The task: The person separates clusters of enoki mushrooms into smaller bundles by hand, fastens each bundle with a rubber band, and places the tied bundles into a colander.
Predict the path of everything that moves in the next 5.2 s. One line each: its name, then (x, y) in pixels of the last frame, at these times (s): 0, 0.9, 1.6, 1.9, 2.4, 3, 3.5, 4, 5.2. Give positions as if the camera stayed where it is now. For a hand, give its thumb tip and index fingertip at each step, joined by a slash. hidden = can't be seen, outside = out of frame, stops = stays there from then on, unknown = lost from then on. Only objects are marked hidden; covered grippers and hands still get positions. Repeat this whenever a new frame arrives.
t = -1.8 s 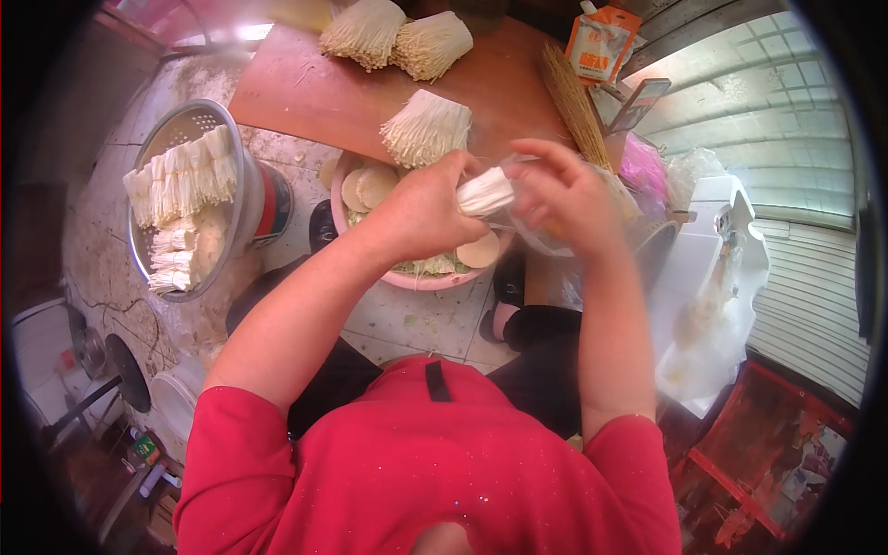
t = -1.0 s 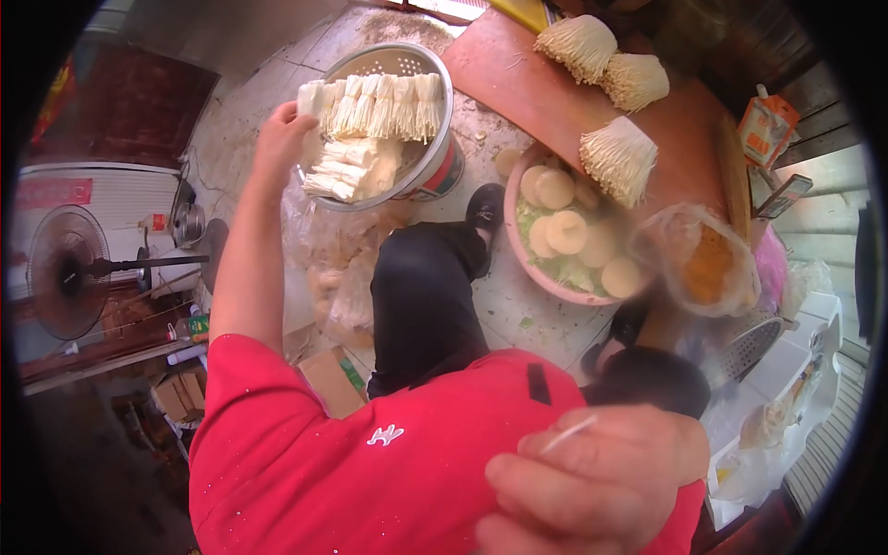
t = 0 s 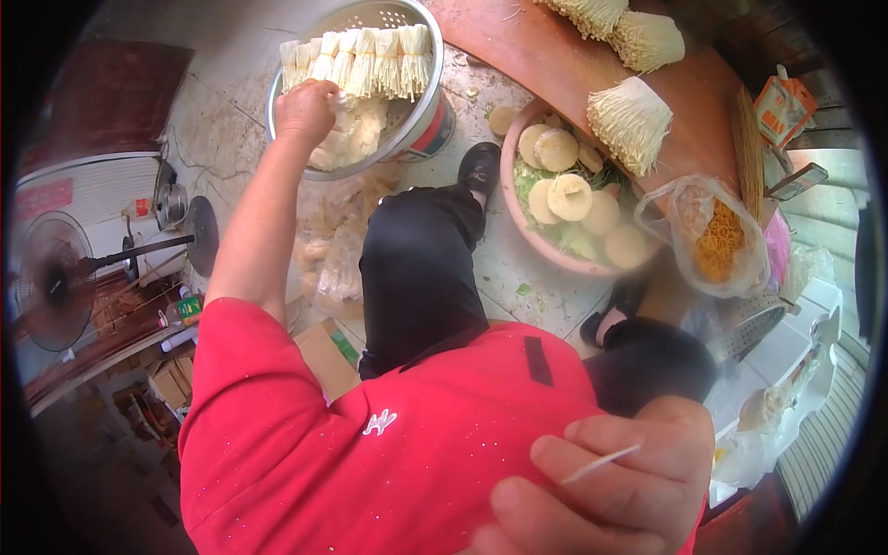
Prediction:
small enoki mushroom bundle: hidden hidden hidden hidden (678, 136) (670, 120) (648, 157) (677, 216) (687, 192)
large white enoki mushroom cluster: (630, 123) (630, 123) (651, 127) (649, 128) (642, 136) (629, 107) (629, 107) (636, 125) (703, 141)
left hand: (323, 106)/(334, 92) (612, 89)/(604, 69) (646, 123)/(627, 100) (639, 134)/(633, 86) (625, 121)/(627, 83) (683, 142)/(674, 128) (652, 175)/(666, 157) (692, 258)/(692, 238) (687, 197)/(685, 178)
right hand: (506, 538)/(512, 514) (688, 148)/(684, 141) (645, 140)/(655, 161) (652, 143)/(661, 156) (676, 138)/(665, 139) (656, 136)/(662, 140) (659, 124)/(648, 115) (651, 128)/(641, 117) (698, 175)/(693, 167)

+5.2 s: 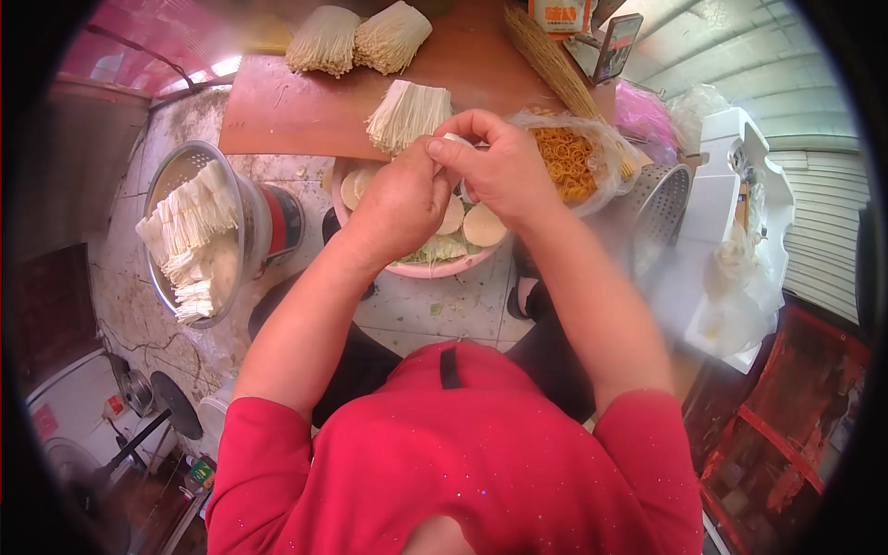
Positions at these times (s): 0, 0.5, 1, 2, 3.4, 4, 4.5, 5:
small enoki mushroom bundle: (444, 166) (445, 202) (392, 149) (395, 146) (447, 182) (450, 229) (450, 193) (446, 201)
left hand: (448, 170)/(442, 152) (462, 199)/(467, 192) (396, 123)/(409, 125) (395, 126)/(407, 123) (469, 189)/(475, 170) (484, 233)/(486, 227) (470, 194)/(463, 176) (475, 203)/(478, 201)
right hand: (435, 147)/(436, 140) (432, 168)/(429, 161) (437, 153)/(447, 183) (446, 145)/(443, 164) (444, 183)/(448, 155) (463, 210)/(449, 183) (453, 184)/(450, 166) (444, 175)/(446, 155)

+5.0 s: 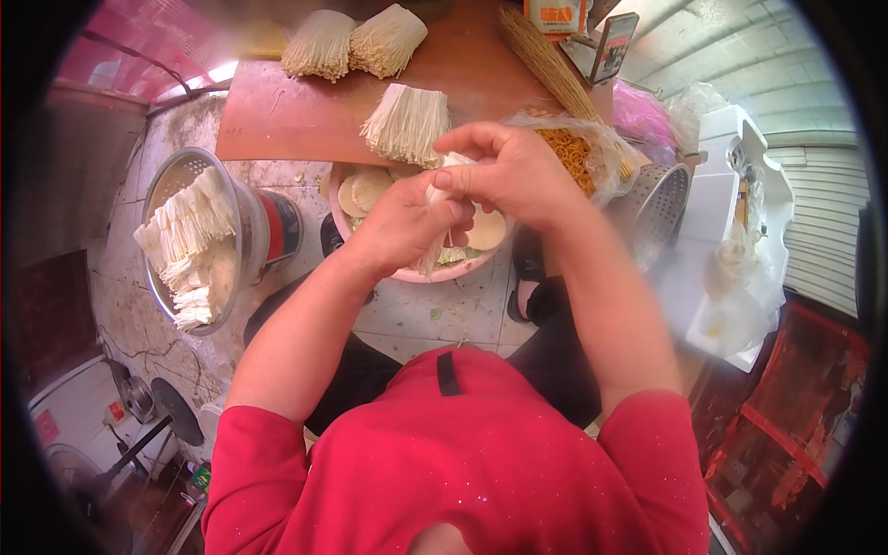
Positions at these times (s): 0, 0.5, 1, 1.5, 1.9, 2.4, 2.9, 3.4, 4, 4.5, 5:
small enoki mushroom bundle: (443, 205) (422, 173) (406, 174) (386, 162) (386, 158) (406, 165) (432, 175) (414, 169) (447, 194) (451, 199) (443, 194)
white enoki stalk sliver: hidden hidden (448, 145) (478, 105) (453, 111) stops
yellow rubber band: hidden hidden hidden hidden hidden (552, 149) (477, 163) (451, 158) (454, 192) (452, 185) (450, 177)
left hand: (472, 206)/(476, 204) (433, 154)/(452, 139) (424, 158)/(431, 156) (405, 143)/(411, 143) (407, 137)/(409, 140) (435, 146)/(430, 147) (462, 163)/(460, 161) (443, 155)/(442, 157) (459, 211)/(450, 194) (472, 223)/(453, 170) (464, 194)/(465, 190)
right hand: (440, 178)/(442, 159) (445, 172)/(447, 176) (472, 173)/(478, 171) (484, 121)/(489, 127) (522, 113)/(523, 117) (552, 154)/(555, 155) (488, 156)/(493, 156) (483, 141)/(461, 148) (441, 213)/(441, 171) (455, 225)/(440, 190) (458, 173)/(456, 159)

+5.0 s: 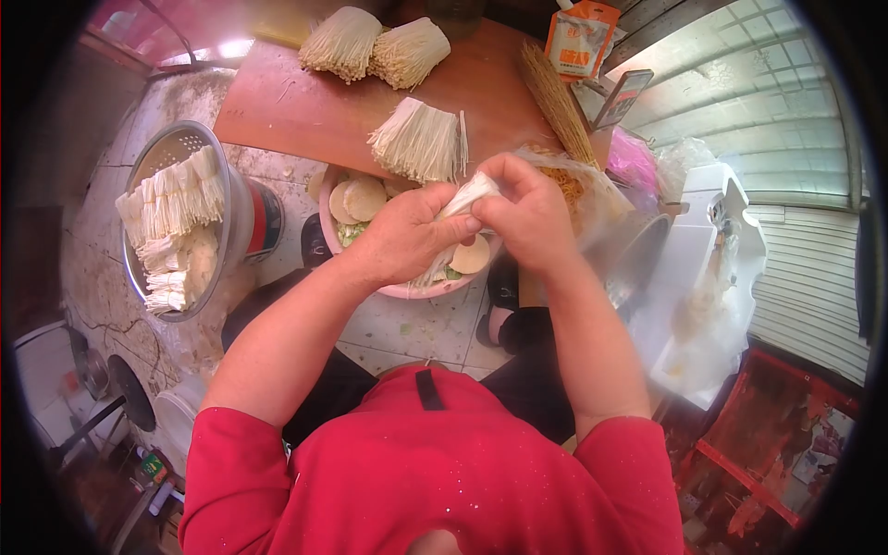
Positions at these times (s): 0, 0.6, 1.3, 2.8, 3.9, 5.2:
small enoki mushroom bundle: (455, 219) (454, 213) (458, 210) (202, 214) (118, 228) (126, 220)
left hand: (476, 223)/(473, 218) (479, 211)/(482, 205) (488, 225)/(486, 199) (231, 219)/(231, 215) (120, 235)/(108, 235) (411, 134)/(389, 92)
right hand: (476, 202)/(474, 188) (477, 193)/(465, 185) (466, 197)/(458, 170) (432, 214)/(431, 206) (385, 267)/(385, 241) (436, 155)/(454, 157)

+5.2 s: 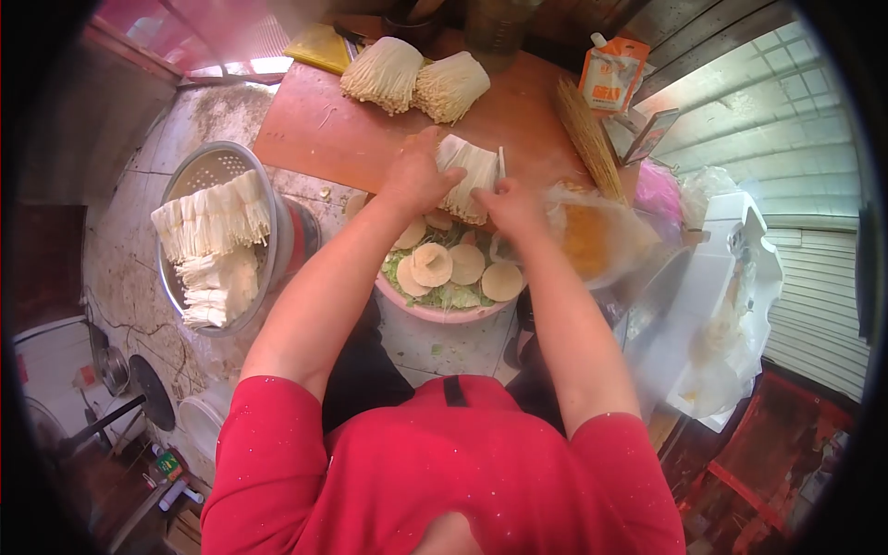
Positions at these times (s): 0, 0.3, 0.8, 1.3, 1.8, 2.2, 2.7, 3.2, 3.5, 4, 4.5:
small enoki mushroom bundle: hidden hidden (487, 182) (503, 182) (462, 183) (476, 275) (478, 273) (507, 262) (514, 259) (513, 286) (511, 292)
large white enoki mushroom cluster: (466, 176) (470, 177) (459, 176) (460, 174) (443, 168) stops
left hand: (456, 173)/(434, 129) (466, 191)/(441, 129) (456, 182)/(434, 127) (472, 166)/(445, 107) (478, 185)/(478, 184) (469, 273)/(485, 258) (497, 273)/(506, 272) (511, 272)/(524, 258) (510, 266)/(512, 237) (534, 296)/(536, 271) (535, 289)/(536, 285)
right hand: (479, 194)/(494, 194) (470, 198)/(485, 208) (479, 190)/(479, 197) (503, 187)/(498, 186) (487, 207)/(486, 199) (468, 190)/(458, 182) (512, 242)/(486, 227) (522, 248)/(512, 233) (518, 253)/(509, 232) (525, 278)/(521, 268) (544, 277)/(532, 252)

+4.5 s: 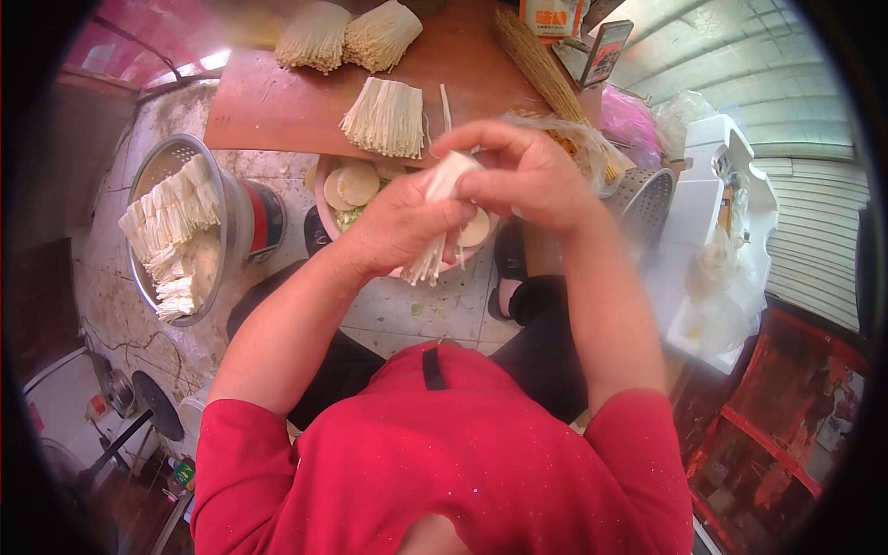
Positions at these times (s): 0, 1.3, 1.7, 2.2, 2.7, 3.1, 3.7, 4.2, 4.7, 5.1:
small enoki mushroom bundle: (438, 212) (421, 180) (423, 181) (422, 181) (416, 204) (408, 187) (392, 170) (403, 180) (433, 196) (427, 186)
yellow rubber band: hidden hidden (563, 165) (456, 168) (466, 167) (457, 161) (425, 165) (467, 132) (441, 188) (434, 174)
left hand: (470, 206)/(474, 204) (455, 167)/(444, 164) (455, 168)/(446, 165) (453, 164)/(446, 164) (437, 223)/(455, 213) (430, 189)/(444, 181) (414, 162)/(417, 165) (424, 175)/(423, 170) (448, 213)/(450, 187) (445, 205)/(450, 193)
right hand: (469, 185)/(452, 160) (561, 160)/(560, 159) (561, 162)/(563, 166) (463, 163)/(468, 160) (454, 163)/(460, 151) (466, 157)/(472, 147) (456, 170)/(439, 162) (448, 161)/(445, 127) (437, 210)/(437, 176) (447, 174)/(441, 151)

